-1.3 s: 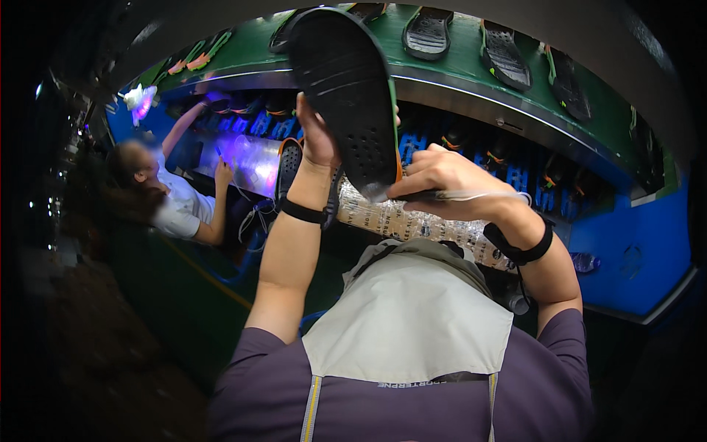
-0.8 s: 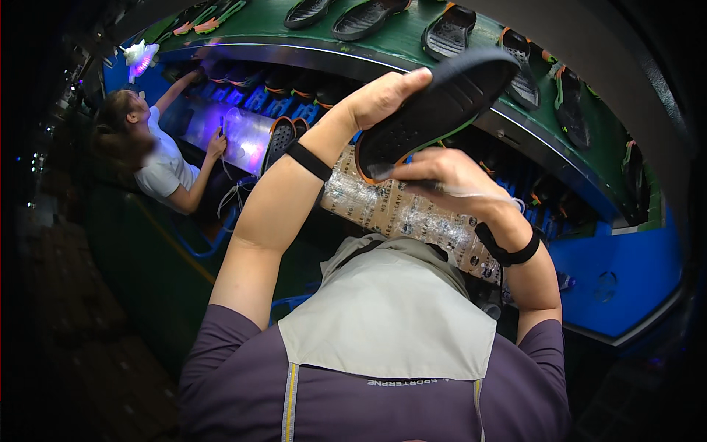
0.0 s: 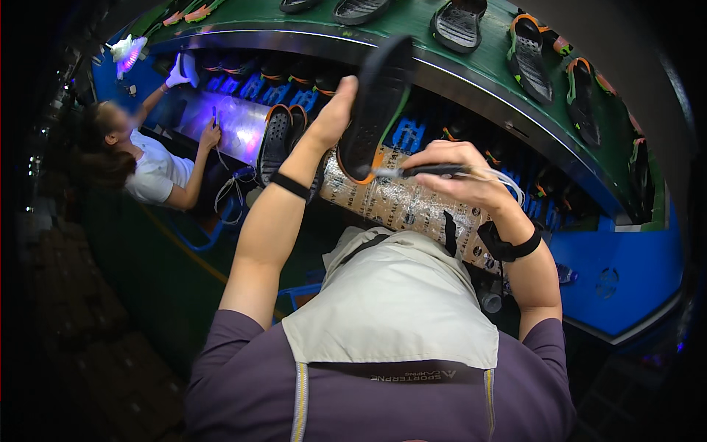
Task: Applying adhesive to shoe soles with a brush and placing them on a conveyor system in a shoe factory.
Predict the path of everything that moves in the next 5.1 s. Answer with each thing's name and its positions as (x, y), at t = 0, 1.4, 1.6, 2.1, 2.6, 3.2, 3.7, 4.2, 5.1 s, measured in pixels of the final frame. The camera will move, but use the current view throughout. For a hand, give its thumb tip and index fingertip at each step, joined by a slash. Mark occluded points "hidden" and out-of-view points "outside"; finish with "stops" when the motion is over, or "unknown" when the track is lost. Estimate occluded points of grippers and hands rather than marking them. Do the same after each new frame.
black shoe sole with orange and green trim: (376, 108) (373, 119) (384, 133) (378, 134) (359, 126) (337, 104) (317, 87) (327, 78) (428, 108)
adhesive brush with feed tube: (425, 170) (404, 183) (427, 109) (404, 115) (400, 113) (376, 141) (368, 191) (389, 209) (420, 183)
left hand: (346, 76)/(384, 92) (339, 139)/(379, 127) (350, 141)/(398, 127) (339, 141)/(385, 123) (329, 131)/(374, 113) (304, 130)/(356, 111) (288, 121)/(353, 99) (280, 99)/(362, 83) (394, 79)/(415, 97)
right hand: (419, 182)/(410, 166) (390, 193)/(385, 180) (410, 107)/(414, 91) (388, 109)/(387, 85) (387, 121)/(382, 95) (369, 157)/(356, 133) (364, 207)/(342, 195) (386, 226)/(364, 211) (419, 191)/(400, 173)

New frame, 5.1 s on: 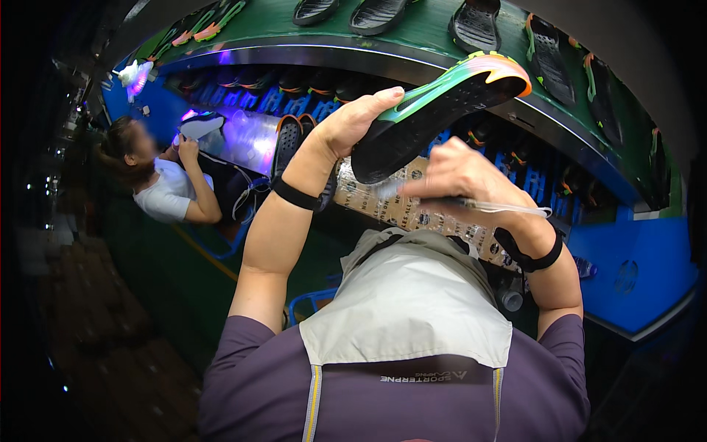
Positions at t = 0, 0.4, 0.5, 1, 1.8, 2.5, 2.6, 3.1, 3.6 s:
black shoe sole with orange and green trim: (436, 116) (411, 111) (399, 124) (384, 140) (374, 145) (342, 155) (330, 138) hidden hidden
adhesive brush with feed tube: (431, 199) (442, 185) (439, 192) (425, 184) (407, 208) (446, 166) (450, 171) (438, 194) (434, 172)
left hand: (397, 87)/(423, 104) (365, 94)/(408, 106) (354, 111)/(403, 119) (343, 136)/(389, 130) (330, 148)/(381, 140) (309, 159)/(360, 153) (286, 136)/(345, 131) (264, 70)/(273, 69) (285, 15)/(266, 13)
right hand: (430, 207)/(409, 190) (429, 199)/(415, 178) (429, 205)/(419, 183) (412, 190)/(394, 174) (397, 215)/(384, 199) (439, 175)/(435, 157) (446, 180)/(442, 164) (432, 200)/(430, 182) (425, 176)/(425, 159)

